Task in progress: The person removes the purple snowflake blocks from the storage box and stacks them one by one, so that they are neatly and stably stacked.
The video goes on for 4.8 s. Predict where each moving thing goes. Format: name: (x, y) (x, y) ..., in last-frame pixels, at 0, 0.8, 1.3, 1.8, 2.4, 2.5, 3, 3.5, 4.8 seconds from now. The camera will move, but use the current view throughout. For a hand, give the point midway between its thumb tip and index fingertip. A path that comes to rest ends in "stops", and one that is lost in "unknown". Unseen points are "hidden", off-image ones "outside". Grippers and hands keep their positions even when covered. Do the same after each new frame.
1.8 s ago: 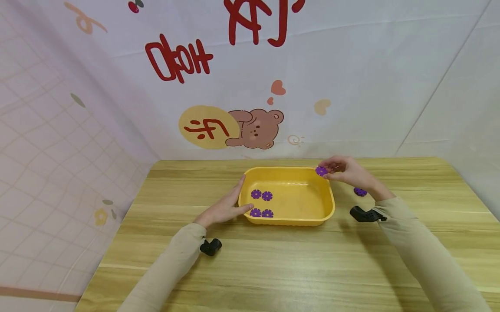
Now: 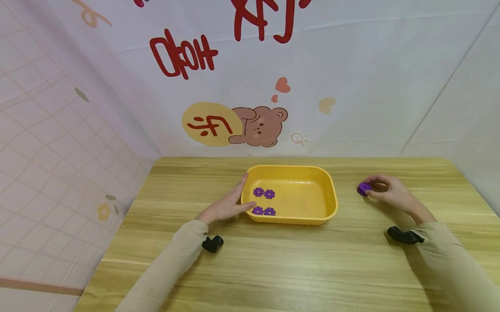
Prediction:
right hand: (368, 189) (367, 190) (368, 188) (367, 177) (344, 169) (340, 168) (319, 169) (296, 171) (270, 190)

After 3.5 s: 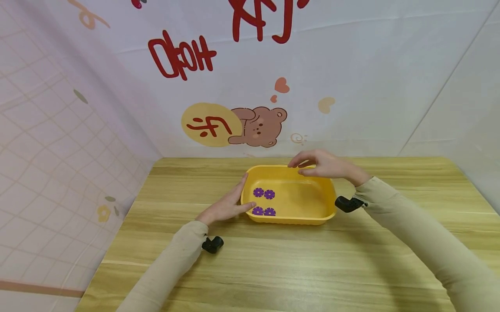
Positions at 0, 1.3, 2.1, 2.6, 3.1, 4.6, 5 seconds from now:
purple snowflake block: (270, 194) (270, 194) (270, 194) (270, 195) (270, 195) (283, 182) (292, 186)
right hand: (295, 172) (270, 190) (269, 196) (270, 196) (271, 197) (284, 185) (295, 188)

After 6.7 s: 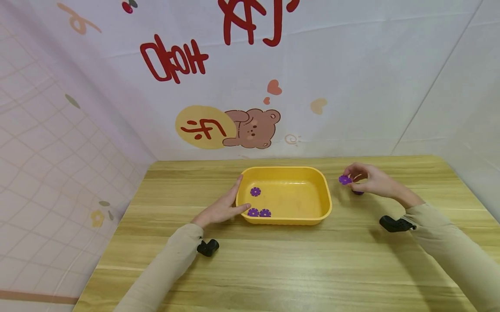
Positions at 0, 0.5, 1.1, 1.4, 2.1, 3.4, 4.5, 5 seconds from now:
purple snowflake block: (345, 179) (359, 184) stops
right hand: (348, 183) (361, 185) (364, 188) (364, 188) (363, 188) (331, 174) (277, 183) (265, 189)

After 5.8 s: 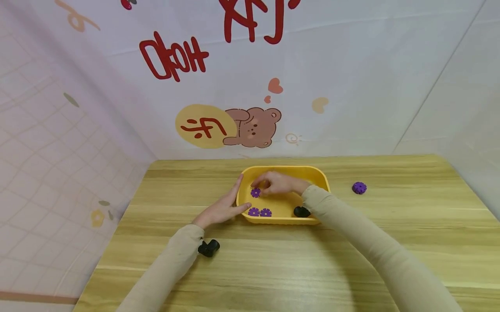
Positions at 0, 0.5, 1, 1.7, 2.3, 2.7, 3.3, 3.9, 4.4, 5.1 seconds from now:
purple snowflake block: (255, 192) (258, 195) (259, 195) (257, 192) (261, 184) (269, 178) (294, 177) (317, 175) (334, 178) (353, 181)
right hand: (256, 192) (257, 197) (257, 197) (257, 195) (260, 186) (268, 181) (294, 179) (317, 177) (335, 180) (354, 182)

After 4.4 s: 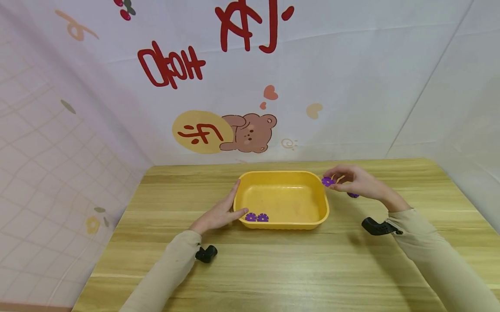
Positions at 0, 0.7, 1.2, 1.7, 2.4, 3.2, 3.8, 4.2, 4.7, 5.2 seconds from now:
purple snowflake block: (328, 181) (347, 184) (356, 185) (356, 188) stops
right hand: (329, 184) (348, 185) (357, 187) (357, 190) (357, 190) (346, 177) (315, 174) (297, 178) (274, 193) (268, 203)

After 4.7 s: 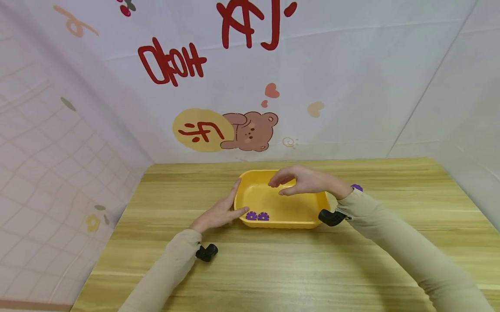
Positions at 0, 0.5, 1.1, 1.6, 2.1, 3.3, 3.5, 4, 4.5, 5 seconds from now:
purple snowflake block: (263, 217) (263, 217) (263, 217) (264, 216) (261, 208) (260, 199) (260, 195) (265, 182) (278, 178) (298, 174)
right hand: (275, 192) (270, 202) (264, 208) (264, 220) (262, 213) (259, 203) (259, 199) (264, 185) (277, 181) (298, 176)

